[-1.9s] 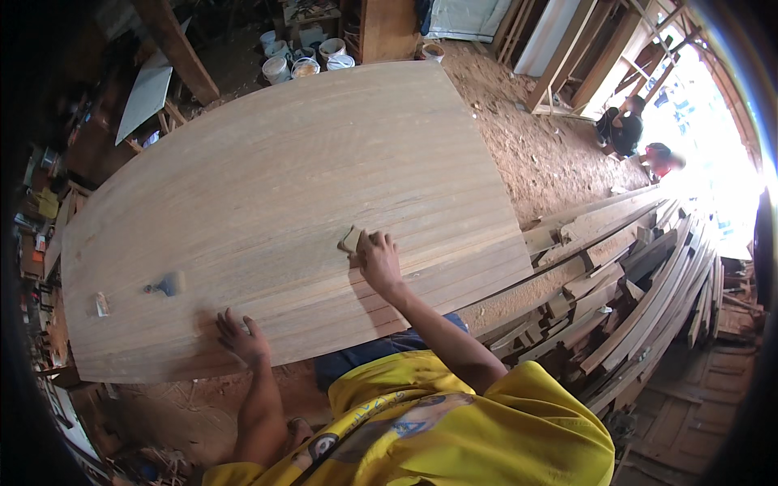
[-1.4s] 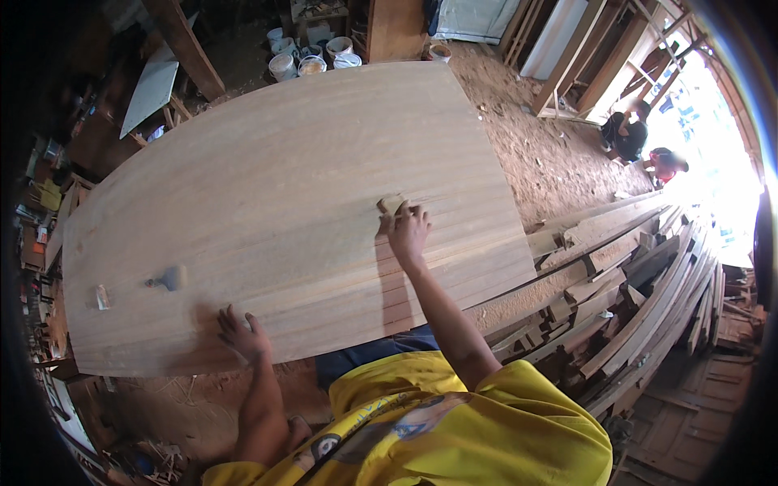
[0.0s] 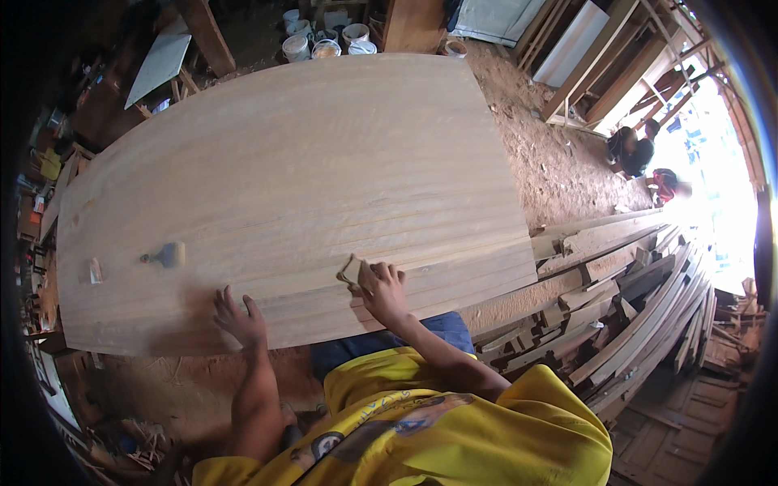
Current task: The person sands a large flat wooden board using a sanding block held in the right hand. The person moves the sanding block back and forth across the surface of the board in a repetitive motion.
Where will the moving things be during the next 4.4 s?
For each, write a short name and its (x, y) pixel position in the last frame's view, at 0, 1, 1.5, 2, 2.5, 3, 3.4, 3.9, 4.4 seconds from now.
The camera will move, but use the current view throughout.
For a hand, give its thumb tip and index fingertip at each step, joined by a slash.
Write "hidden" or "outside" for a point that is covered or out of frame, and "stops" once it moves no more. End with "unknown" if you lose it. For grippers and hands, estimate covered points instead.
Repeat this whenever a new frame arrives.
tan sandpaper sanding block: (354, 271) (392, 209) (410, 208) (409, 225) (368, 268) (337, 284) (392, 184) (400, 207) (370, 262)
right hand: (358, 283)/(365, 258) (392, 226)/(405, 209) (404, 221)/(415, 209) (403, 242)/(415, 227) (375, 279)/(380, 252) (347, 294)/(341, 268) (387, 200)/(402, 183) (400, 226)/(408, 209) (381, 276)/(381, 252)

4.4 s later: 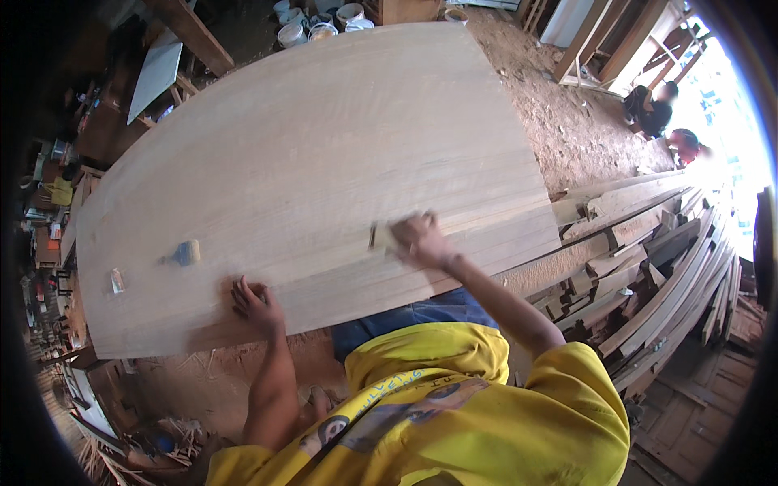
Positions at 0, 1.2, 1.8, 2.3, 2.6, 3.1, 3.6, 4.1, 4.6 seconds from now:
tan sandpaper sanding block: (384, 237) (369, 269) (360, 272) (381, 225) (402, 217) (354, 276) (376, 239) (437, 173) (490, 162)
right hand: (396, 251)/(394, 227) (379, 278)/(374, 251) (372, 278)/(369, 251) (387, 241)/(400, 216) (406, 234)/(414, 207) (368, 276)/(367, 248) (386, 252)/(392, 223) (437, 199)/(446, 175) (473, 174)/(480, 160)

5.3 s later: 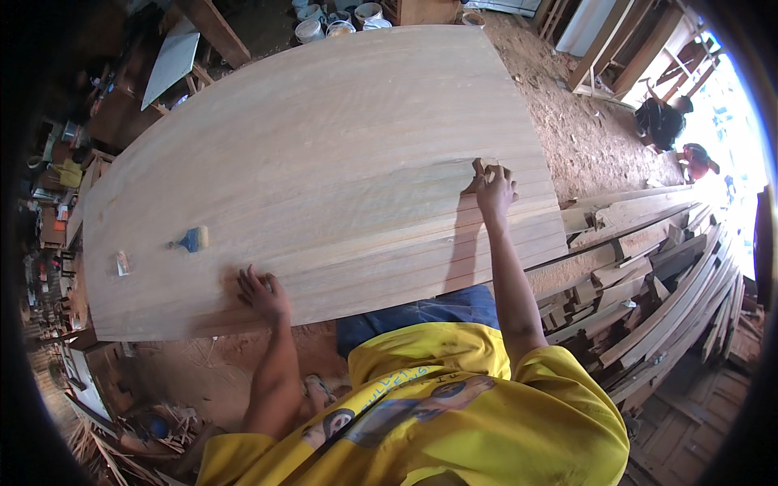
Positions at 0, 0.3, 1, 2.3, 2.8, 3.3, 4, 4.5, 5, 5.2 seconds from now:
tan sandpaper sanding block: (486, 169) (368, 252) (358, 257) (400, 145) (463, 127) (398, 137) (443, 127) (440, 128) (442, 131) (452, 143)
right hand: (475, 181)/(482, 171) (377, 275)/(370, 261) (375, 270)/(365, 256) (397, 156)/(397, 142) (452, 135)/(456, 122) (394, 144)/(396, 135) (435, 127)/(431, 125) (440, 131)/(440, 126) (430, 134)/(439, 128) (440, 147)/(451, 140)

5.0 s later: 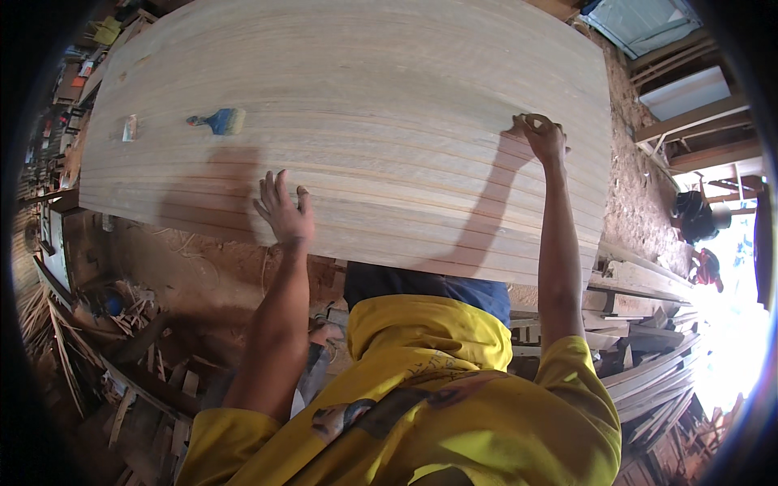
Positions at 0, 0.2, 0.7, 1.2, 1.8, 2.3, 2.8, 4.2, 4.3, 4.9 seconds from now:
tan sandpaper sanding block: (532, 123) (536, 139) (535, 149) (519, 145) (530, 153) (445, 190) (478, 172) (529, 196) (527, 194) (509, 174)
right hand: (521, 120)/(530, 118) (525, 137)/(536, 135) (525, 149)/(532, 147) (514, 144)/(521, 144) (523, 152)/(534, 151) (449, 207)/(451, 188) (480, 180)/(481, 167) (503, 204)/(513, 192) (511, 201)/(521, 191) (495, 183)/(501, 171)

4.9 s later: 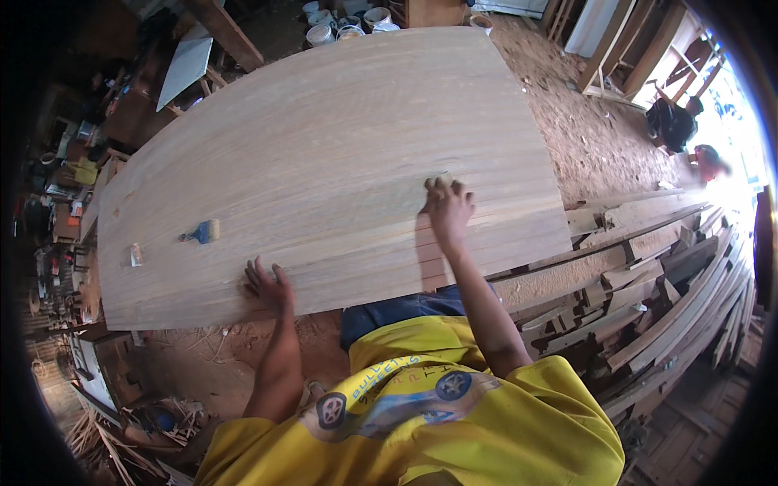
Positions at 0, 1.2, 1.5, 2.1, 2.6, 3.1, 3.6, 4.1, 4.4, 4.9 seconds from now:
tan sandpaper sanding block: (441, 183) (392, 185) (393, 177) (402, 173) (378, 231) (370, 274) (386, 217) (423, 176) (382, 240) (389, 230)
right hand: (433, 198)/(434, 185) (393, 207)/(388, 189) (406, 194)/(390, 182) (408, 191)/(401, 176) (395, 242)/(380, 235) (394, 282)/(373, 270) (395, 242)/(389, 222) (421, 193)/(424, 180) (391, 260)/(385, 244) (397, 249)/(391, 237)

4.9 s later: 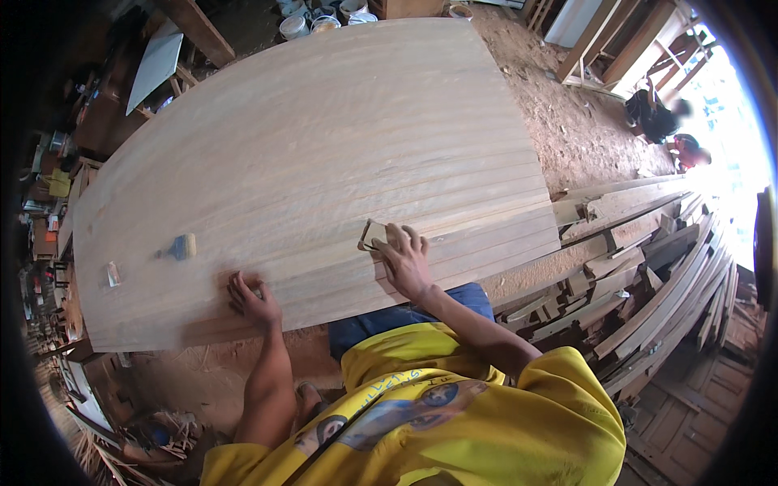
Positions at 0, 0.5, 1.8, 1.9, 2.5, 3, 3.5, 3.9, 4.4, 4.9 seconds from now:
tan sandpaper sanding block: (374, 237) (373, 239) (412, 164) (398, 186) (388, 189) (393, 165) (413, 155) (399, 219) (387, 215) (378, 190)
right hand: (384, 256)/(378, 244) (383, 247)/(378, 237) (416, 177)/(413, 164) (404, 199)/(399, 188) (392, 205)/(389, 197) (394, 176)/(393, 170) (406, 164)/(413, 154) (406, 237)/(401, 227) (390, 224)/(389, 214) (383, 206)/(380, 192)

